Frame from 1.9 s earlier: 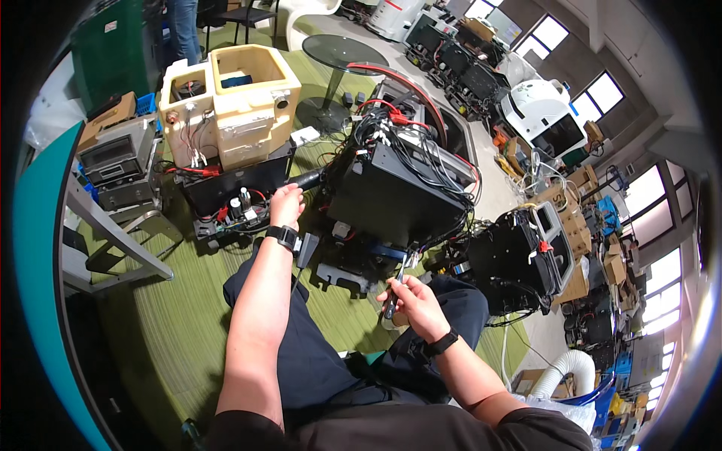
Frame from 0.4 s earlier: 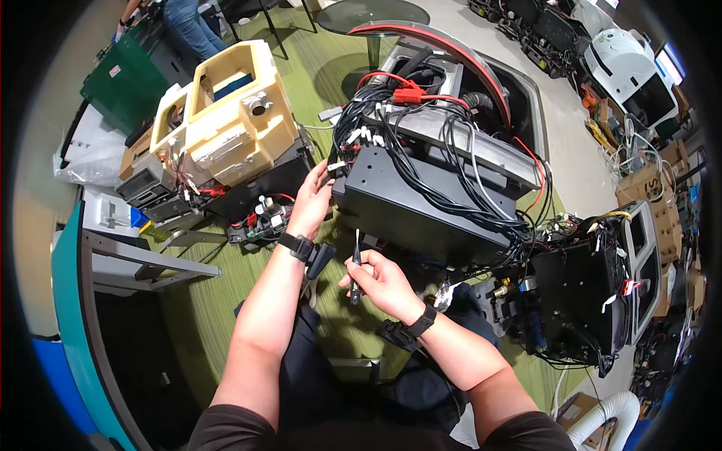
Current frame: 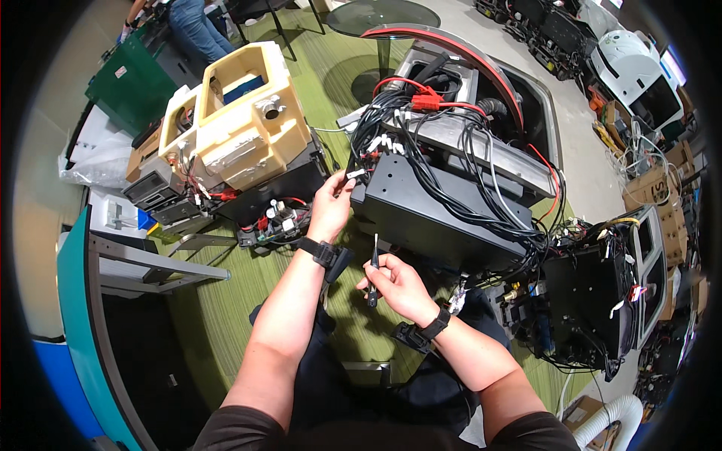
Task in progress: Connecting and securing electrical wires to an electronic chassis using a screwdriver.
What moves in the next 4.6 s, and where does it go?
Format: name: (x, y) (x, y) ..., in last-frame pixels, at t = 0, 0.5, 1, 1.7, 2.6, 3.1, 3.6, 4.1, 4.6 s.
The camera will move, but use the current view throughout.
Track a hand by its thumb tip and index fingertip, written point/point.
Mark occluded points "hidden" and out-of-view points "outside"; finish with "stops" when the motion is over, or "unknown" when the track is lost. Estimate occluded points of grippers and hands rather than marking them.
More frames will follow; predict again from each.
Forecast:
black screwdriver: (373, 272) (372, 269) (369, 266) (359, 250) (361, 226) (361, 222) (354, 222) (350, 227) (350, 229)
thin wire with small white connector: (355, 174) (361, 171) (369, 177) (368, 191) (372, 173) (371, 172) (365, 178) (361, 184) (365, 184)
left hand: (355, 181)/(353, 172) (349, 176)/(354, 164) (363, 181)/(364, 170) (364, 185)/(372, 183) (364, 163)/(372, 175) (362, 162)/(373, 175) (361, 168)/(372, 172) (358, 178)/(366, 182) (358, 183)/(362, 187)
right hand: (369, 269)/(367, 272) (367, 264)/(364, 267) (365, 261)/(363, 263) (355, 246)/(351, 244) (360, 206)/(353, 217) (361, 200)/(351, 216) (354, 202)/(343, 211) (349, 212)/(343, 223) (350, 215)/(345, 225)

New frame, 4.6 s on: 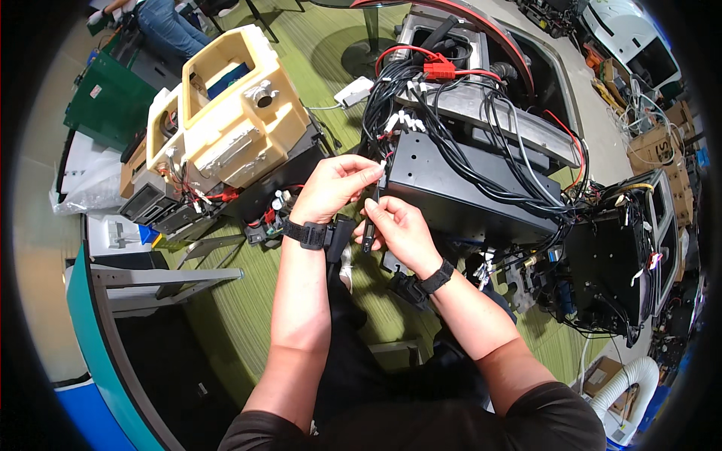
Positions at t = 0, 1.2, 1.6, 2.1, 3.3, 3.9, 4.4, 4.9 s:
right hand: (370, 204)/(365, 215) (370, 250)/(370, 229) (368, 252)/(366, 225) (366, 248)/(363, 223) (368, 244)/(363, 223) (377, 243)/(363, 223) (379, 246)/(362, 223) (374, 239)/(365, 219)

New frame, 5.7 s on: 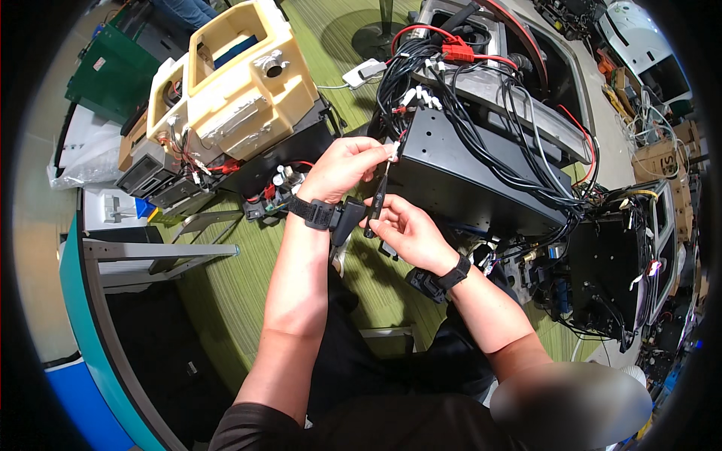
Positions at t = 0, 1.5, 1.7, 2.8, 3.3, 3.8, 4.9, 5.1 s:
black screwdriver: (378, 200) (382, 199) (381, 199) (381, 201) (382, 201) (378, 205) (350, 276) (350, 269)
thin wire with small white connector: (395, 149) (397, 148) (395, 148) (397, 147) (397, 147) (395, 148) (388, 137) (386, 137)
left hand: (391, 148)/(394, 160) (393, 147)/(394, 157) (394, 147)/(395, 157) (392, 150)/(396, 157) (392, 150)/(396, 157) (393, 151)/(397, 156) (377, 150)/(377, 153) (378, 148)/(376, 152)
right hand: (374, 224)/(370, 207) (381, 217)/(373, 195) (380, 217)/(373, 197) (384, 213)/(370, 196) (384, 213)/(371, 198) (379, 220)/(368, 206) (361, 296)/(350, 282) (361, 291)/(352, 278)

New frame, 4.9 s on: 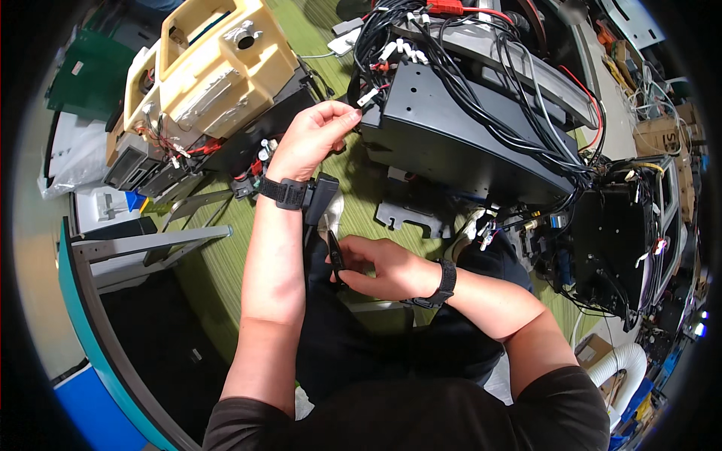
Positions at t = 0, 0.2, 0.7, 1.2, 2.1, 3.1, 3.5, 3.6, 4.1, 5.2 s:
black screwdriver: (335, 254) (335, 246) (333, 234) (331, 229) (347, 237) (508, 159) (499, 174) (496, 174) (413, 215) (411, 214)
left hand: (357, 114)/(357, 117) (358, 112)/(357, 117) (354, 113)/(353, 119) (353, 110)/(352, 113) (348, 106)/(350, 112) (344, 113)/(347, 119) (344, 113)/(347, 121) (345, 114)/(346, 120) (347, 116)/(348, 125) (359, 152)/(358, 159)
right hand: (348, 275)/(336, 260) (347, 270)/(338, 255) (342, 260)/(341, 244) (342, 262)/(340, 241) (356, 265)/(357, 245) (489, 175)/(484, 174) (491, 188)/(491, 179) (489, 188)/(491, 180) (419, 228)/(427, 222) (413, 228)/(421, 230)

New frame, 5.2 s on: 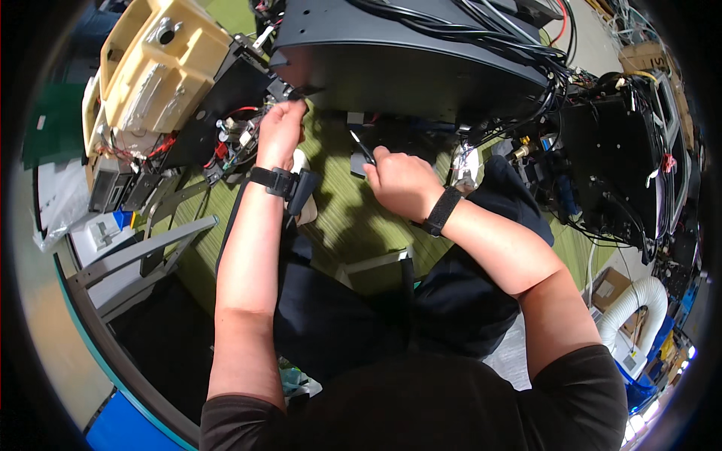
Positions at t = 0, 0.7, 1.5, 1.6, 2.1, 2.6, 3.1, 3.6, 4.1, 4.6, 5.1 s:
black screwdriver: (367, 153) (328, 156) (323, 161) (323, 159) (314, 167) (313, 166) (344, 166) (343, 167) (344, 170) (346, 175) (362, 182)
left hand: (302, 104)/(302, 111) (350, 132)/(348, 137) (341, 130)/(342, 130) (344, 130)/(345, 130) (343, 125)/(346, 130) (345, 119)/(350, 127) stops
right hand: (371, 169)/(384, 169) (352, 177)/(358, 165) (357, 187)/(353, 168) (358, 186)/(354, 167) (349, 186)/(346, 167) (346, 185)/(342, 171) (371, 188)/(364, 165) (371, 189)/(366, 172) (372, 189)/(367, 169) (374, 194)/(369, 178) (387, 195)/(383, 185)

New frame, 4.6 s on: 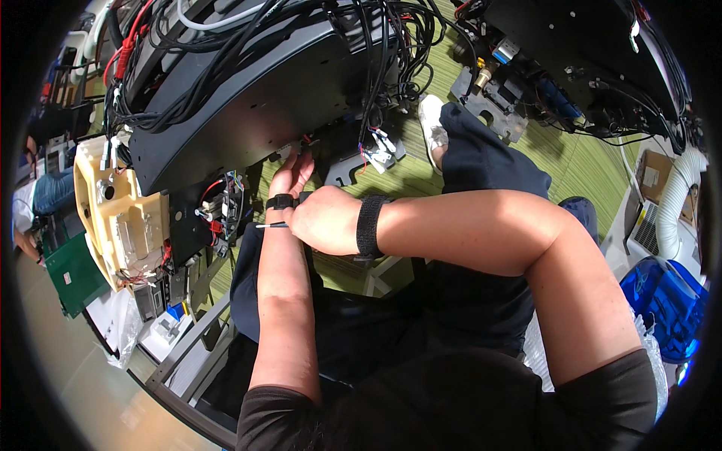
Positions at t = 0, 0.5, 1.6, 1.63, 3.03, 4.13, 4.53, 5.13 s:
black screwdriver: (279, 225) (296, 222) (243, 238) (240, 239) (227, 187) (241, 209) (236, 221) (234, 226)
red power connector with cable: (122, 62) (122, 62) (122, 62) (122, 62) (119, 55) (237, 184) (222, 186) (227, 190)
left hand: (292, 151)/(300, 148) (293, 150)/(303, 150) (264, 174)/(268, 181) (257, 176)/(260, 184) (100, 68)/(108, 70) (204, 187)/(213, 179) (191, 192)/(195, 183) (196, 195)/(201, 183)
right hand: (312, 227)/(303, 214) (324, 222)/(321, 213) (253, 259)/(251, 242) (251, 259)/(247, 243) (231, 206)/(233, 196) (247, 222)/(264, 226) (240, 230)/(259, 235) (237, 231)/(253, 241)

